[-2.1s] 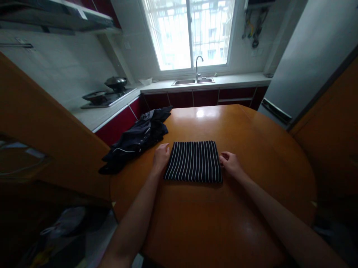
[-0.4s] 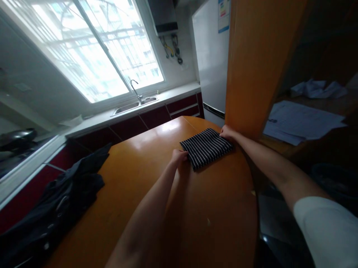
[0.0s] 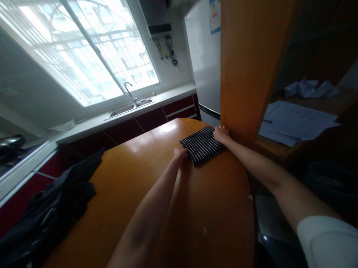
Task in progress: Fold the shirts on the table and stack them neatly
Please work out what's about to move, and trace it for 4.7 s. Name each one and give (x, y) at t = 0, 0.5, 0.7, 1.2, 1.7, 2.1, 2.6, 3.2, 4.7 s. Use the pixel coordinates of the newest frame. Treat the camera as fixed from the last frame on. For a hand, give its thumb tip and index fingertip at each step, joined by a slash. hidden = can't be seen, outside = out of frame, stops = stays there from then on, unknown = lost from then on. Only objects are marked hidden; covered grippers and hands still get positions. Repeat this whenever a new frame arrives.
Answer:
left hand: (189, 150)/(186, 151) (190, 149)/(186, 151) (191, 149)/(187, 151) (189, 145)/(188, 148) (161, 161)/(166, 164) (132, 196)/(137, 192) (138, 209)/(142, 198) (138, 210)/(142, 200) (40, 249)/(25, 246)
right hand: (213, 133)/(215, 131) (219, 154)/(222, 144) (217, 154)/(221, 145) (210, 151)/(211, 142) (187, 183)/(187, 172) (161, 197)/(164, 183) (153, 200)/(155, 188) (154, 200)/(155, 189) (155, 201)/(156, 190)

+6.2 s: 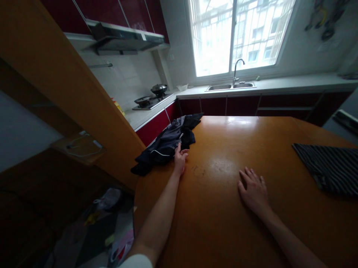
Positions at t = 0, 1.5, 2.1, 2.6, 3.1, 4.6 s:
dark gray polo shirt with white trim: (172, 141) (209, 152) (230, 178) (228, 189) (216, 174) (220, 161)
left hand: (188, 154)/(181, 141) (213, 158)/(208, 147) (231, 175)/(233, 172) (225, 170)/(224, 160) (193, 155)/(191, 150) (232, 171)/(240, 164)
right hand: (241, 182)/(240, 173) (234, 179)/(231, 168) (256, 169)/(253, 162) (235, 178)/(228, 175) (245, 172)/(243, 173) (257, 167)/(253, 165)

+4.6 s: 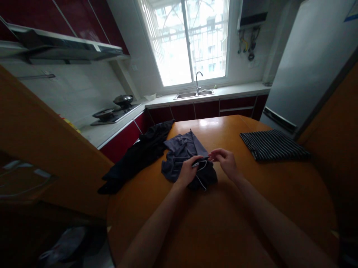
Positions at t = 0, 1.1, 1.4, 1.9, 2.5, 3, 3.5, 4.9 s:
dark gray polo shirt with white trim: (187, 158) (152, 166) (161, 165) (171, 179) (196, 172) (214, 187) (194, 183) (203, 190)
left hand: (199, 164)/(204, 157) (173, 176)/(174, 165) (159, 168)/(158, 164) (168, 192)/(166, 185) (192, 198)/(196, 192) (184, 183)/(187, 176) (198, 209)/(201, 194) (182, 166)/(184, 164)
right hand: (214, 155)/(212, 155) (195, 180)/(191, 176) (189, 179)/(188, 185) (190, 187)/(187, 178) (232, 143)/(231, 141) (263, 177)/(260, 170) (239, 181)/(239, 169) (242, 178)/(238, 174)

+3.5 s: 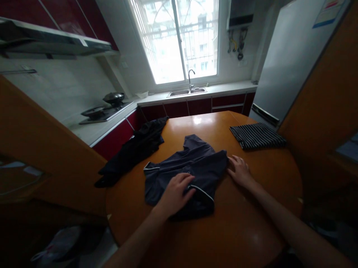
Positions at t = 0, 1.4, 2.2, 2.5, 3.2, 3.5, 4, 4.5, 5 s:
dark gray polo shirt with white trim: (187, 171) (196, 177) (186, 192) (186, 191) (184, 187) (186, 186) (191, 180) (195, 162) (194, 149)
left hand: (191, 190)/(193, 178) (176, 157)/(178, 156) (181, 155)/(182, 146) unknown
right hand: (227, 167)/(227, 157) (229, 164)/(226, 161) (204, 172)/(200, 171) unknown

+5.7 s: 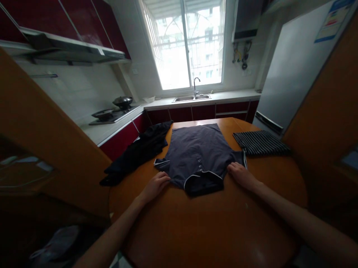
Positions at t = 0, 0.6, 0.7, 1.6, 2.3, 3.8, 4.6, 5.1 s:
dark gray polo shirt with white trim: (198, 154) (199, 160) (200, 162) (200, 169) stops
left hand: (170, 181)/(172, 182) (161, 188)/(163, 190) (161, 195)/(165, 192) (166, 182)/(163, 171) (164, 184)/(162, 171) (157, 176)/(159, 175) (163, 189)/(166, 186) (160, 212)/(164, 205)
right hand: (232, 171)/(229, 173) (259, 175)/(253, 176) (260, 179)/(253, 178) (230, 182)/(224, 180) (229, 179)/(225, 176) (229, 181)/(226, 177) (259, 172)/(263, 170) (269, 171)/(269, 173)

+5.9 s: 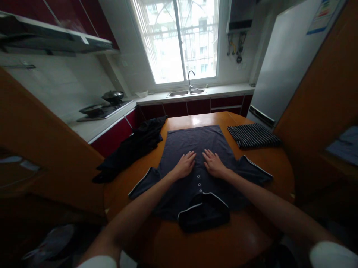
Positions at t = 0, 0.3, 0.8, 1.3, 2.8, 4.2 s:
left hand: (194, 162)/(197, 155) (185, 147)/(182, 143) (188, 136)/(185, 133) (192, 134)/(192, 130) unknown
right hand: (205, 162)/(203, 154) (210, 147)/(213, 140) (204, 135)/(206, 131) (198, 133)/(199, 129) (210, 128)/(214, 125) (203, 155)/(203, 148)

